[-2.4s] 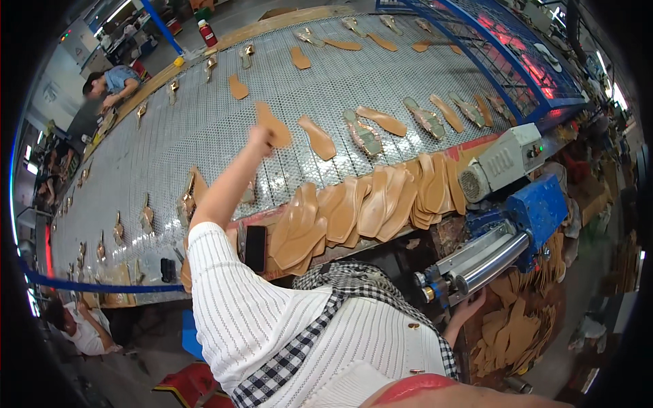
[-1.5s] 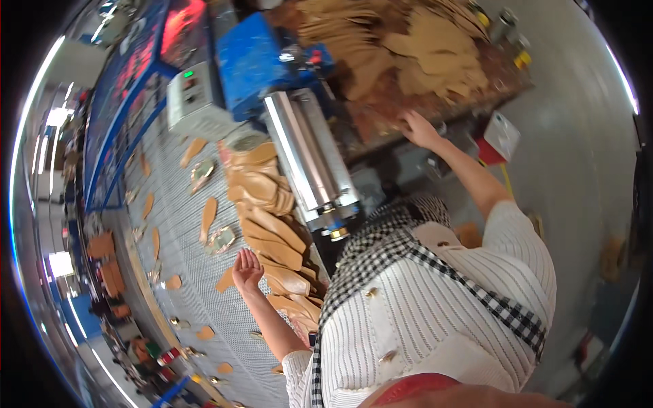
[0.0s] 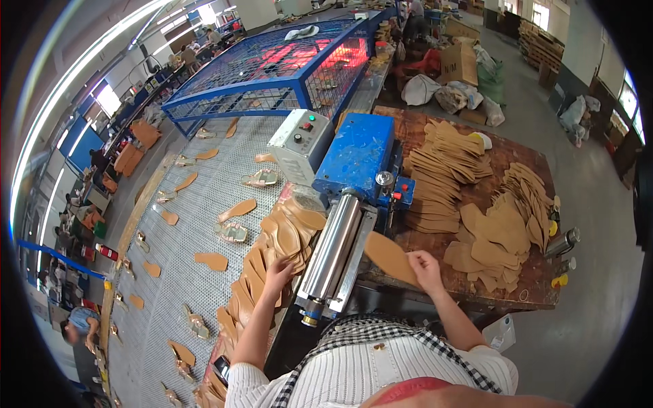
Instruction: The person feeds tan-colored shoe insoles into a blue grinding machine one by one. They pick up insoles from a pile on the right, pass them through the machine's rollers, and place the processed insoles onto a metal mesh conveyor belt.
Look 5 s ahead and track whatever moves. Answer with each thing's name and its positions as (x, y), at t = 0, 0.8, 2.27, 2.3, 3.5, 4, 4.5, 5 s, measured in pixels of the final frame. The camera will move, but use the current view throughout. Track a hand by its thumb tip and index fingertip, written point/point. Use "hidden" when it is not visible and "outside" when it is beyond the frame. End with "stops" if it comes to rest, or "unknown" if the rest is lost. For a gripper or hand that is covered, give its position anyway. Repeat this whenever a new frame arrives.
tan insole: (390, 257) (300, 244) hidden hidden hidden hidden hidden hidden
left hand: (293, 266)/(288, 257) (282, 236)/(294, 232) (208, 299)/(211, 295) (210, 296)/(213, 292) (252, 291)/(254, 287) (259, 307)/(259, 302) (270, 298)/(271, 294) (251, 302)/(251, 298)
right hand: (411, 258)/(407, 256) (383, 267)/(387, 258) (411, 272)/(414, 264) (422, 274)/(427, 266) (474, 270)/(480, 250) (467, 282)/(478, 259) (476, 289)/(483, 260) (458, 265)/(453, 265)

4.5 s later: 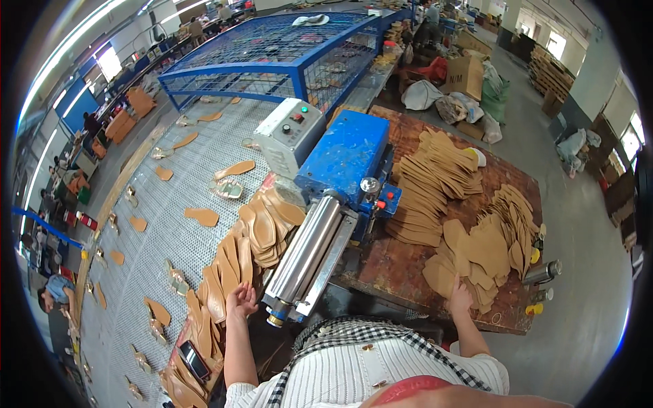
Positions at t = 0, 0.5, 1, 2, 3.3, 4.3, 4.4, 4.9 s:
bunch of tan insoles: (442, 273) (432, 263) (404, 281) (396, 260) (393, 230) (358, 252) (354, 246) (383, 233)
tan insole: hidden hidden hidden (355, 271) (151, 313) (143, 336) stops
tan insole: hidden hidden hidden hidden hidden (246, 244) (238, 242) (142, 349)
left hand: (243, 287)/(244, 284) (224, 290)/(224, 286) (213, 296)/(214, 291) (216, 285)/(219, 280) (158, 318)/(158, 315) (251, 232)/(262, 230) (242, 230)/(253, 224) (151, 349)/(152, 350)
right hand: (450, 303)/(461, 276) (435, 279)/(430, 278) (418, 276)/(400, 279) (397, 289)/(401, 271) (399, 259)/(405, 241) (353, 272)/(352, 251) (357, 267)/(353, 245) (396, 244)/(397, 232)

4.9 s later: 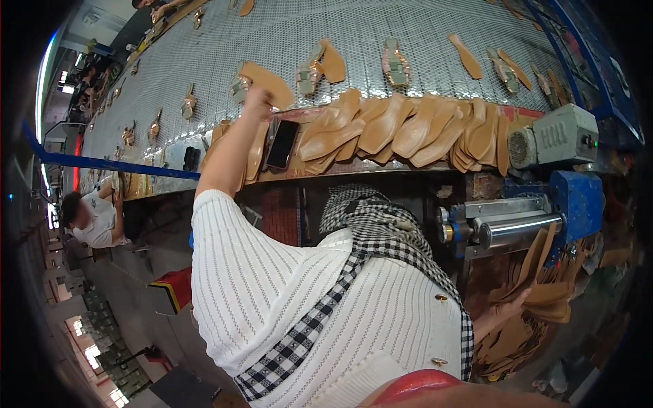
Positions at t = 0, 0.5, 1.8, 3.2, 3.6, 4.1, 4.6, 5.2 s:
bunch of tan insoles: (538, 280) (513, 287) (554, 295) (514, 337) (513, 309) (521, 259) (536, 295) (515, 316)
tan insole: (267, 85) (248, 76) stops
tan insole: hidden hidden (502, 138) (520, 299) (504, 283) (509, 230) (506, 195) (500, 162)
left hand: (269, 89)/(268, 90) (385, 94)/(392, 100) (486, 153)/(505, 130) (522, 272)/(532, 289) (504, 253)/(517, 272) (488, 172)/(506, 188) (504, 194)/(517, 184) (496, 169)/(505, 161)
right hand: (529, 290)/(531, 282) (503, 298)/(505, 294) (548, 294)/(556, 264) (513, 333)/(522, 319) (502, 301)/(511, 295) (505, 254)/(513, 249) (531, 283)/(537, 277) (513, 305)/(519, 300)

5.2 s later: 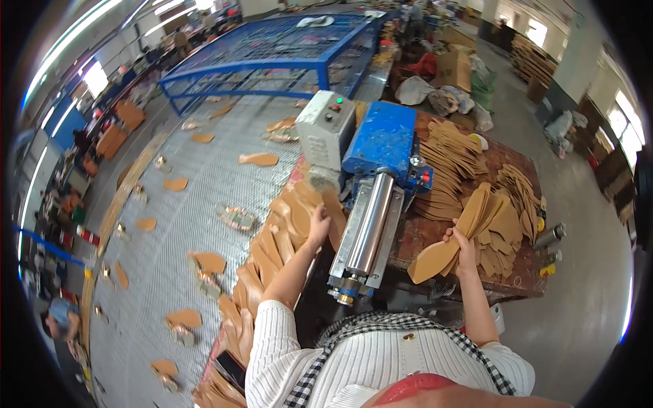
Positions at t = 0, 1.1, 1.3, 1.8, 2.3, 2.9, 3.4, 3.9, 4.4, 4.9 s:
bunch of tan insoles: (469, 226) (440, 202) (438, 211) (451, 231) (434, 265) (455, 240) (435, 204) (396, 211) (421, 207) (452, 223)
tan insole: (326, 209) (177, 388) (147, 400) (166, 382) stops
tan insole: hidden hidden hidden (402, 232) (410, 242) (353, 219) (275, 230) (157, 384) outside outside
tan insole: hidden hidden hidden hidden hidden hidden hidden hidden (371, 218) (423, 237)
left hand: (330, 216)/(326, 205) (172, 382)/(179, 377) (156, 402)/(162, 401) (181, 354)/(183, 350) (266, 253)/(271, 251) (333, 221)/(351, 213) (270, 256)/(261, 237) (166, 388)/(164, 387) (188, 340)/(191, 337) (247, 257)/(251, 258)
right hand: (456, 230)/(455, 221) (429, 186)/(400, 178) (426, 191)/(397, 183) (467, 218)/(437, 205) (444, 252)/(432, 250) (444, 246)/(435, 245) (449, 217)/(408, 201) (404, 223)/(368, 208) (406, 230)/(407, 213) (445, 242)/(450, 232)

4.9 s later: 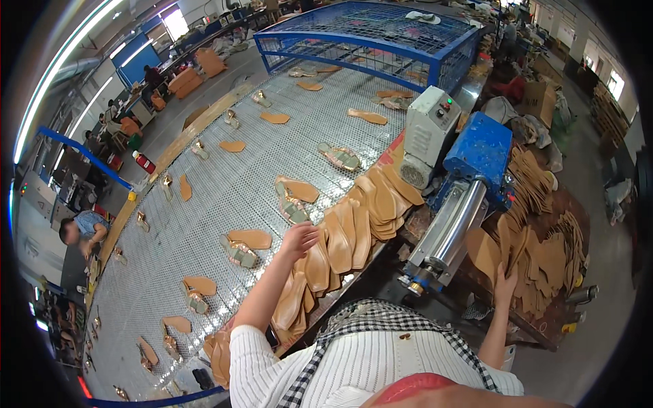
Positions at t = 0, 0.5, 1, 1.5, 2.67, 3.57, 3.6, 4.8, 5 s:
bunch of tan insoles: (512, 248) (491, 229) (507, 238) (522, 254) (501, 246) (469, 233) (473, 232) (507, 239) (497, 238)
tan insole: (484, 253) (439, 218) (382, 195) (337, 231) hidden hidden hidden hidden hidden
tan insole: hidden hidden hidden (494, 244) (391, 198) hidden hidden hidden hidden
tan insole: hidden hidden hidden hidden hidden (428, 216) (429, 218) (290, 269) hidden
left hand: (311, 224)/(313, 226) (427, 219)/(446, 216) (364, 181)/(385, 173) (328, 256)/(327, 240) (364, 181)/(389, 183) (409, 224)/(423, 201) (414, 226)/(432, 206) (291, 270)/(286, 257) (329, 248)/(324, 232)
right hand: (502, 265)/(508, 256) (483, 249)/(488, 235) (513, 250)/(494, 231) (508, 266)/(502, 257) (496, 259)/(484, 247) (467, 245)/(477, 236) (464, 245)/(473, 237) (507, 256)/(510, 245) (499, 251)/(502, 239)

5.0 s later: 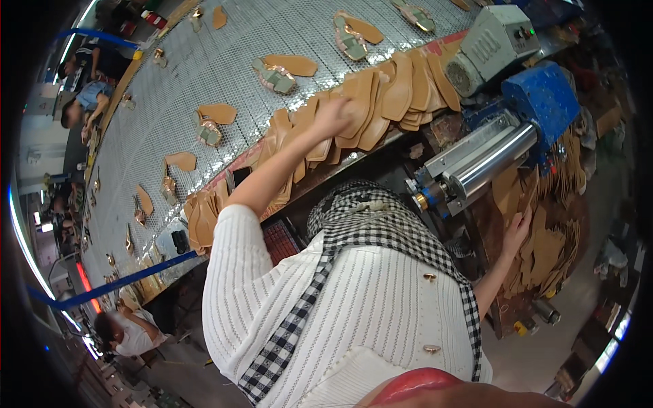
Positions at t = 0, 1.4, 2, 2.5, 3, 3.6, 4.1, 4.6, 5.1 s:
bunch of tan insoles: (522, 196) (540, 196) hidden hidden hidden hidden hidden hidden hidden
tan insole: (505, 189) (170, 189) (137, 226) (137, 226) (137, 226) (137, 226) (137, 226) hidden hidden
tan insole: hidden hidden (563, 198) (487, 139) (499, 159) (543, 193) (502, 190) (510, 201) (491, 183)
left hand: (350, 117)/(350, 98) (164, 195)/(166, 192) (245, 94)/(254, 89) (489, 163)/(488, 153) (503, 120)/(502, 133) (515, 162)/(499, 160) (504, 165)/(489, 171) (483, 125)/(489, 108) (446, 126)/(470, 126)
right hand: (519, 211)/(526, 200) (512, 180)/(509, 175) (538, 182)/(534, 167) (462, 178)/(453, 184) (479, 193)/(469, 203) (523, 214)/(519, 196) (512, 209)/(530, 185) (506, 223)/(520, 210) (488, 204)/(511, 183)

